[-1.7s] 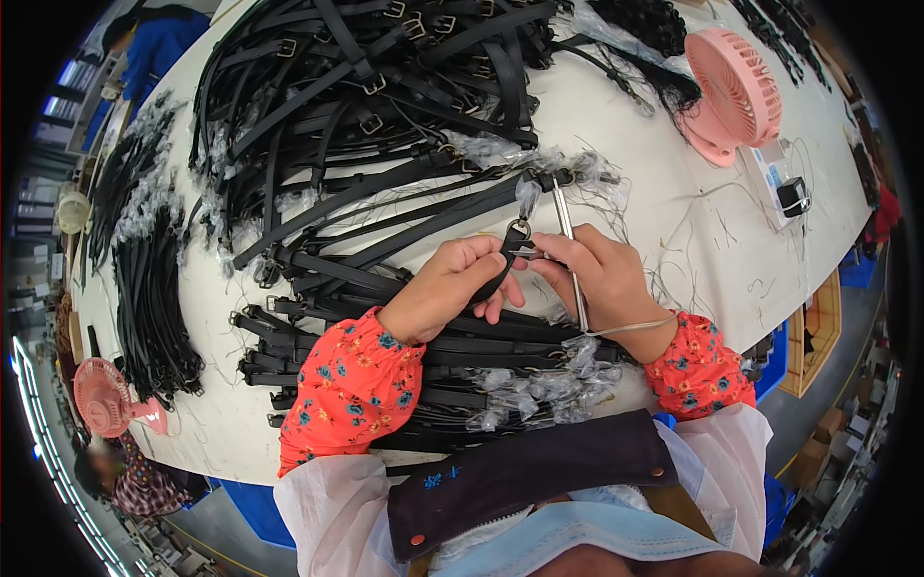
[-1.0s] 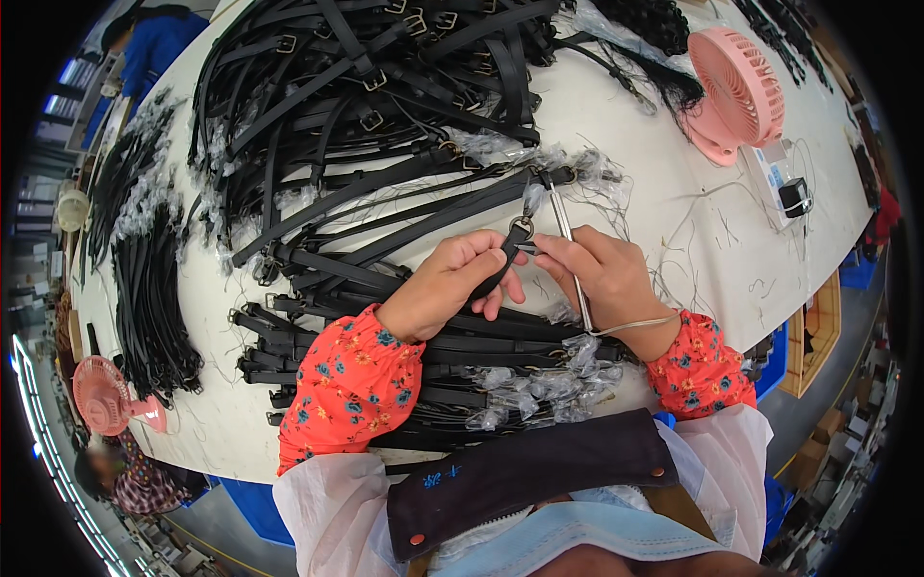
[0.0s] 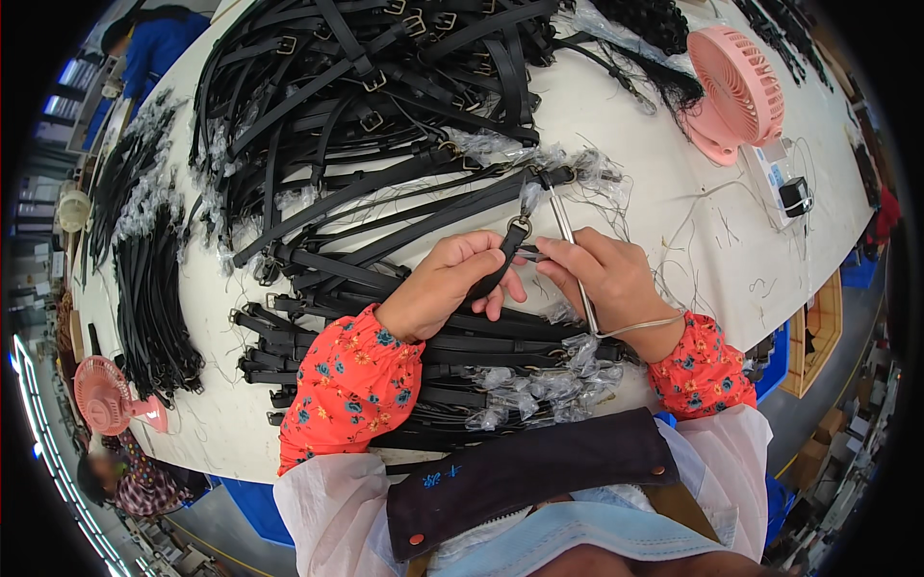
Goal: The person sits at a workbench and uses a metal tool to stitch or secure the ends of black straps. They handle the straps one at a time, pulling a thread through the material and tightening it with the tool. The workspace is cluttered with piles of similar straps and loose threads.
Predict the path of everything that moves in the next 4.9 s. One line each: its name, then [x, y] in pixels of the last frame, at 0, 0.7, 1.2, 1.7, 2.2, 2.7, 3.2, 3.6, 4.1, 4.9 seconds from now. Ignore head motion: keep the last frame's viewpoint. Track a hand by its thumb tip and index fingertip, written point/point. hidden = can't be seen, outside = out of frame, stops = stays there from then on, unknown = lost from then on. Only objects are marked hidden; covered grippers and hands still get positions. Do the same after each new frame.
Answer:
silver metal awl: [573, 257] [571, 254] [573, 254] [577, 262] [577, 252] [579, 250] [574, 254] [573, 257] [623, 223] [588, 261]
black thread snips: [536, 255] [535, 254] [536, 254] [538, 260] [545, 253] [547, 251] [541, 254] [538, 253] [569, 241] [623, 221]
black strap with metal clasp: [500, 268] [500, 268] [500, 268] [501, 270] [499, 266] [500, 267] [500, 270] [500, 270] [510, 265] [530, 252]
right hand: [549, 266]/[543, 243] [543, 270]/[543, 243] [542, 267]/[542, 242] [542, 270]/[545, 247] [551, 265]/[550, 239] [549, 265]/[550, 240] [549, 264]/[544, 243] [550, 263]/[544, 247] [594, 222]/[592, 200] [563, 268]/[556, 255]

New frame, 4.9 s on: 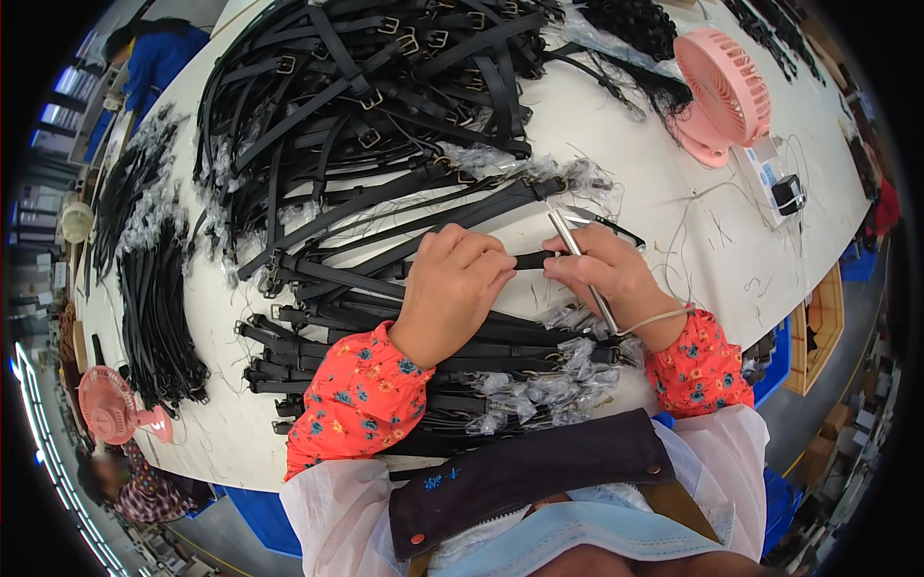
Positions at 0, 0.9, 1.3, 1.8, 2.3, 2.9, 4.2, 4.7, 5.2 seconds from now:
silver metal awl: [582, 268] [589, 268] [586, 269] [572, 287] [594, 266] [588, 256] [600, 249] [618, 233] [622, 229]
black strap with metal clasp: [525, 261] [528, 259] [530, 262] [512, 277] [516, 256] [509, 272] [506, 273] [515, 279] [522, 270]
left hand: [502, 274]/[507, 262] [503, 276]/[506, 265] [506, 271]/[504, 269] [496, 247]/[493, 253] [470, 233]/[472, 205] [503, 285]/[504, 262] [503, 284]/[503, 263] [496, 286]/[496, 275] [502, 276]/[510, 266]
right hand: [558, 276]/[550, 263] [565, 275]/[555, 264] [561, 275]/[556, 267] [563, 296]/[543, 280] [575, 276]/[561, 262] [562, 275]/[558, 238] [570, 255]/[552, 266] [599, 233]/[569, 233] [603, 226]/[572, 220]

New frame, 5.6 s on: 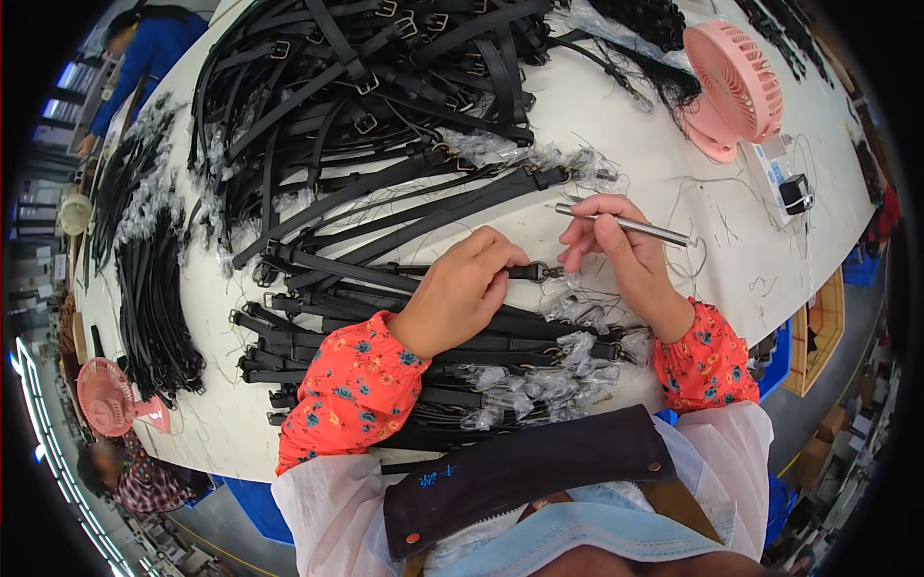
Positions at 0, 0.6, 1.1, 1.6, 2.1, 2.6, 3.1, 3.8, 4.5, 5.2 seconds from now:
silver metal awl: [624, 224] [614, 228] [594, 249] [593, 250] [597, 248] [599, 247] [599, 208] [582, 241] [575, 266] [580, 261]
black strap with metal clasp: [494, 193] [494, 193] [494, 193] [494, 193] [494, 193] [494, 193] [502, 194] [527, 245] [505, 261] [518, 274]
left hand: [513, 281]/[521, 264] [516, 277]/[517, 269] [512, 273]/[506, 270] [513, 277]/[507, 272] [511, 289]/[507, 286] [507, 277]/[506, 273] [504, 347]/[511, 337] [513, 272]/[527, 231] [512, 274]/[504, 251] [525, 289]/[534, 264]
right hand: [604, 220]/[571, 212] [598, 227]/[568, 242] [566, 256]/[549, 273] [565, 258]/[547, 273] [566, 254]/[549, 266] [569, 252]/[550, 262] [587, 212]/[577, 189] [572, 245]/[566, 235] [553, 277]/[559, 267] [551, 276]/[557, 261]

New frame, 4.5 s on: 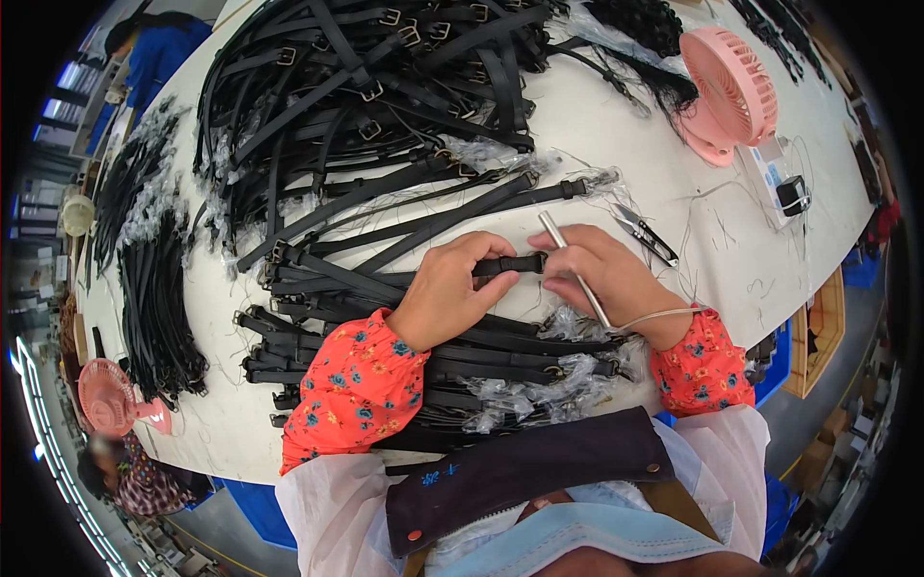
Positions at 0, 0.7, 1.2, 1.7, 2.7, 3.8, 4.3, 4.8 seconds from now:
silver metal awl: [575, 270] [580, 265] [580, 259] [605, 256] [598, 258] [606, 251] [606, 251] [564, 284]
black strap with metal clasp: [505, 265] [518, 278] [511, 276] [516, 279] [519, 281] [523, 278] [522, 276] [512, 283]
left hand: [513, 278]/[505, 255] [525, 293]/[534, 268] [521, 282]/[521, 274] [503, 289]/[500, 283] [502, 297]/[501, 288] [507, 289]/[507, 273] [503, 279]/[501, 273] [494, 291]/[494, 272]
right hand: [553, 281]/[559, 270] [551, 280]/[556, 265] [551, 282]/[551, 258] [572, 264]/[550, 271] [562, 267]/[544, 273] [574, 255]/[551, 259] [576, 255]/[552, 256] [545, 291]/[536, 274]

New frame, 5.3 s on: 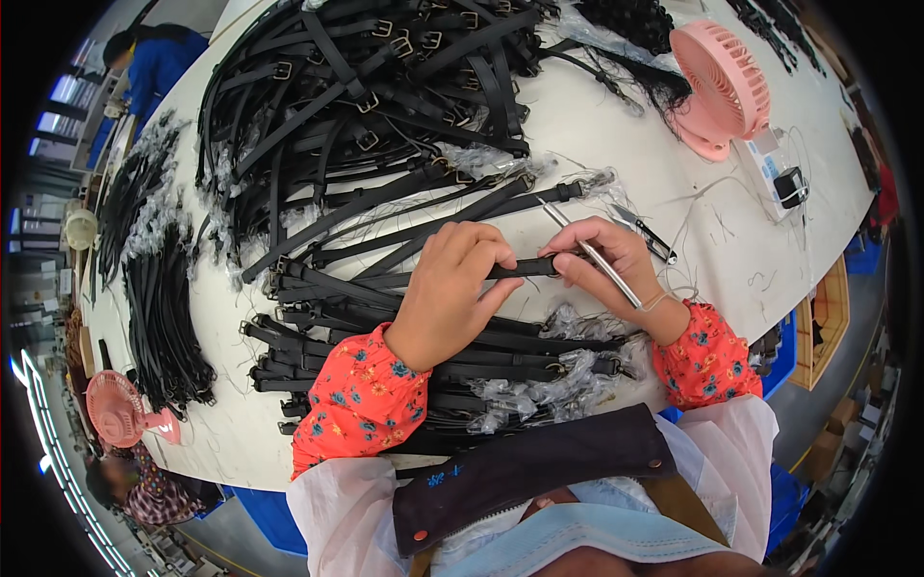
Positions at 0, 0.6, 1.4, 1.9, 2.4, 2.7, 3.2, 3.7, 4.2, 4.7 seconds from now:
silver metal awl: [591, 254] [589, 257] [584, 257] [602, 261] [598, 259] [599, 259] [599, 260] [599, 260] [651, 220] [664, 226]
black strap with metal clasp: [520, 268] [530, 274] [525, 272] [523, 269] [522, 270] [521, 271] [519, 272] [516, 278] [510, 274] [501, 246]
left hand: [510, 284]/[505, 264] [513, 284]/[501, 278] [508, 267]/[494, 264] [509, 263]/[494, 259] [504, 264]/[492, 260] [507, 264]/[494, 257] [507, 264]/[492, 257] [502, 260]/[488, 255] [507, 279]/[504, 263] [491, 253]/[494, 249]
right hand: [560, 263]/[552, 248] [555, 266]/[553, 251] [554, 261]/[553, 253] [582, 264]/[552, 264] [572, 264]/[543, 271] [572, 264]/[543, 271] [572, 264]/[544, 269] [572, 264]/[545, 269] [631, 225]/[629, 203] [646, 224]/[635, 201]

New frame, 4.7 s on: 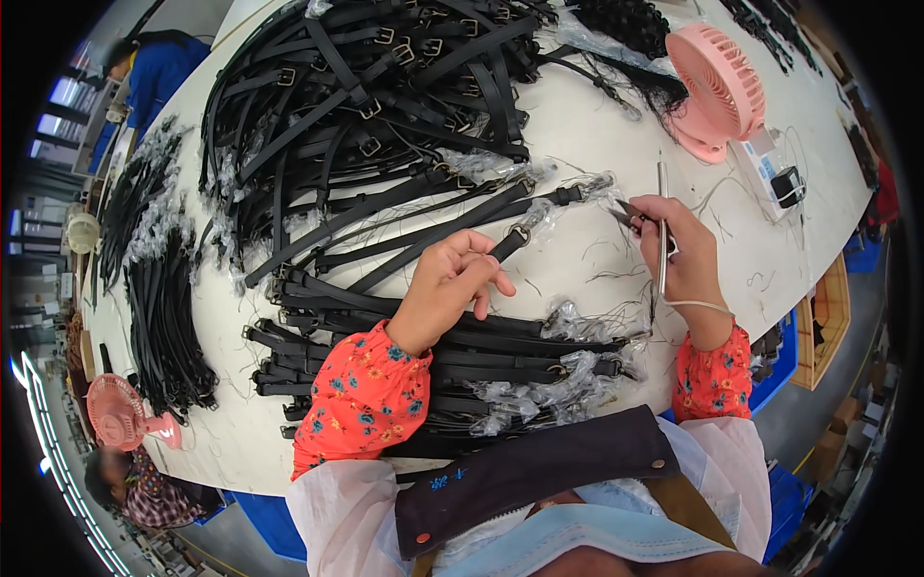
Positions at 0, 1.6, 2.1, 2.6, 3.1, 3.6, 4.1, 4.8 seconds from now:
silver metal awl: [663, 228] [572, 263] stops
black thread snips: [645, 226] [539, 257] [535, 259] [533, 258] [533, 258] [551, 259] [540, 262] [542, 264]
right hand: [645, 227]/[634, 204] [542, 272]/[541, 244] [543, 276]/[541, 246] [544, 276]/[542, 247] [543, 275]/[541, 247] [544, 273]/[547, 241] [544, 276]/[542, 248] [541, 279]/[540, 247]

